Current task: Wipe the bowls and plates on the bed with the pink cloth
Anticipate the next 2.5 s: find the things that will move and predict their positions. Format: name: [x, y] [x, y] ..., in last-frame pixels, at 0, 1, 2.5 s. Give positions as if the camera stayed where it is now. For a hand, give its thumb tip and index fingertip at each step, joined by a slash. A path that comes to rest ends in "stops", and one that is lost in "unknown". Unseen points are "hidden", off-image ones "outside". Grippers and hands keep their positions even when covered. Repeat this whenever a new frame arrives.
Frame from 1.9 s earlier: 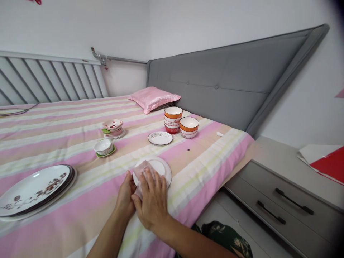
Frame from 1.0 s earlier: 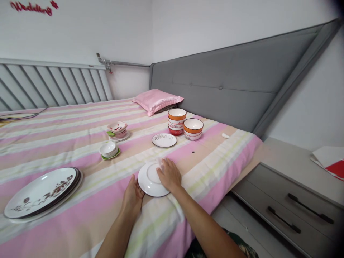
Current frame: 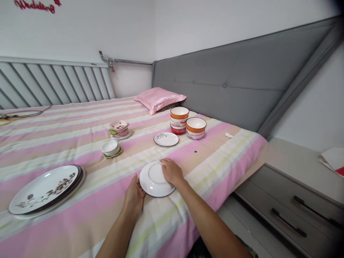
pink cloth: [161, 163] [155, 189] [192, 185]
small round white floral plate: [158, 178] [160, 175] [142, 167]
left hand: [139, 175]/[147, 171] [150, 173]/[151, 167] [140, 173]/[133, 164]
right hand: [164, 165]/[160, 160] [163, 204]/[154, 188] [196, 173]/[194, 177]

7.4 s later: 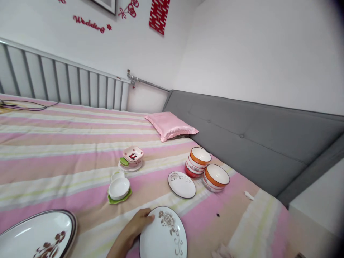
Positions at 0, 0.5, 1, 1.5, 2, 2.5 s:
pink cloth: hidden hidden [181, 206] [154, 194] [152, 192] [159, 197]
small round white floral plate: [163, 237] [162, 231] [154, 205] stops
left hand: [158, 216]/[158, 219] [156, 208]/[154, 217] [142, 193]/[143, 199] [142, 194]/[142, 196] stops

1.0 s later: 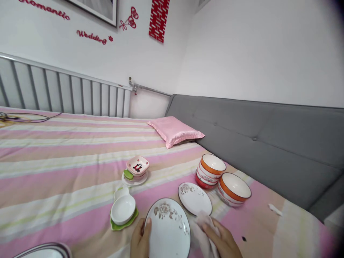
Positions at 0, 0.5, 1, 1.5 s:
pink cloth: [203, 234] [166, 216] [163, 211] [172, 219]
left hand: [152, 216]/[153, 222] [151, 216]/[151, 217] stops
right hand: [207, 219]/[204, 220] [164, 209]/[166, 194] [169, 238]/[158, 214] [181, 233]/[166, 218]

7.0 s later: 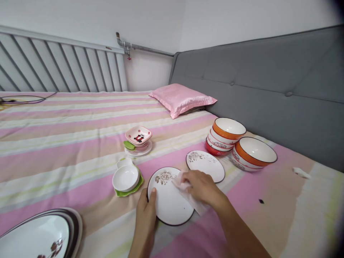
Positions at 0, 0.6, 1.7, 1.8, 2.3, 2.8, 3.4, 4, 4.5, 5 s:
pink cloth: [186, 189] [162, 169] [184, 176] [182, 178] [174, 187] [196, 163] [168, 186] [172, 174] [173, 176] [174, 180]
small round white floral plate: [171, 196] [171, 200] [161, 193] [156, 192] [148, 187] [178, 178] [171, 190] [158, 190] [152, 189] [152, 189]
left hand: [156, 187]/[155, 186] [159, 191]/[161, 184] [141, 190]/[138, 183] [135, 192]/[133, 185] [128, 199]/[127, 191] [166, 189]/[162, 186] [157, 195]/[158, 183] [143, 190]/[143, 181] [134, 189]/[132, 181] [132, 189]/[131, 182]
right hand: [190, 188]/[182, 184] [170, 177]/[161, 169] [174, 165]/[177, 168] [172, 165]/[174, 169] [168, 166]/[167, 172] [185, 159]/[191, 162] [162, 195]/[164, 181] [165, 181]/[168, 168] [172, 172]/[168, 168] [179, 186]/[167, 169]

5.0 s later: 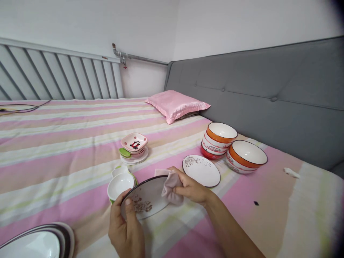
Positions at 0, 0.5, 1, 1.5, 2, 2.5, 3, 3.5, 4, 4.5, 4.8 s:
pink cloth: [171, 186] [170, 186] [170, 189] [186, 168] [162, 196] [167, 189] [174, 178] [170, 183] [177, 178] [172, 180] [172, 177]
small round white floral plate: [148, 197] [148, 196] [148, 196] [168, 183] [165, 198] [164, 194] [152, 190] [149, 190] [163, 190] [162, 192] [157, 192]
right hand: [175, 193]/[163, 175] [167, 190]/[166, 181] [166, 196]/[161, 187] [180, 172]/[177, 166] [171, 194]/[154, 189] [173, 188]/[160, 185] [168, 182]/[166, 177] [164, 183]/[165, 181] [176, 181]/[171, 178] [171, 186]/[165, 181] [169, 185]/[165, 178]

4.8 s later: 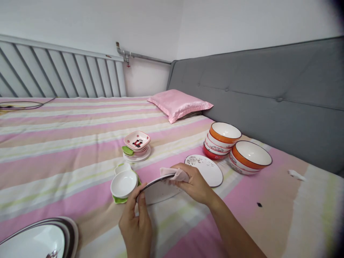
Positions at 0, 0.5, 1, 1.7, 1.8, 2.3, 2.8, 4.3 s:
pink cloth: [175, 176] [174, 178] [189, 172] [212, 163] [212, 163] [211, 168] [218, 163] [182, 170]
small round white floral plate: [160, 189] [153, 186] [173, 188] [197, 163] [197, 163] [199, 168] [200, 169] [205, 172]
left hand: [144, 195]/[143, 185] [134, 191]/[130, 185] [155, 190]/[149, 182] [166, 196]/[164, 193] [167, 196]/[164, 193] [168, 197]/[165, 194] [168, 197]/[166, 195] [135, 197]/[132, 189]
right hand: [172, 183]/[168, 176] [169, 181]/[169, 178] [182, 166]/[183, 166] [210, 156]/[211, 155] [210, 157]/[210, 157] [212, 163]/[215, 164] [218, 160]/[221, 159] [185, 172]/[178, 164]

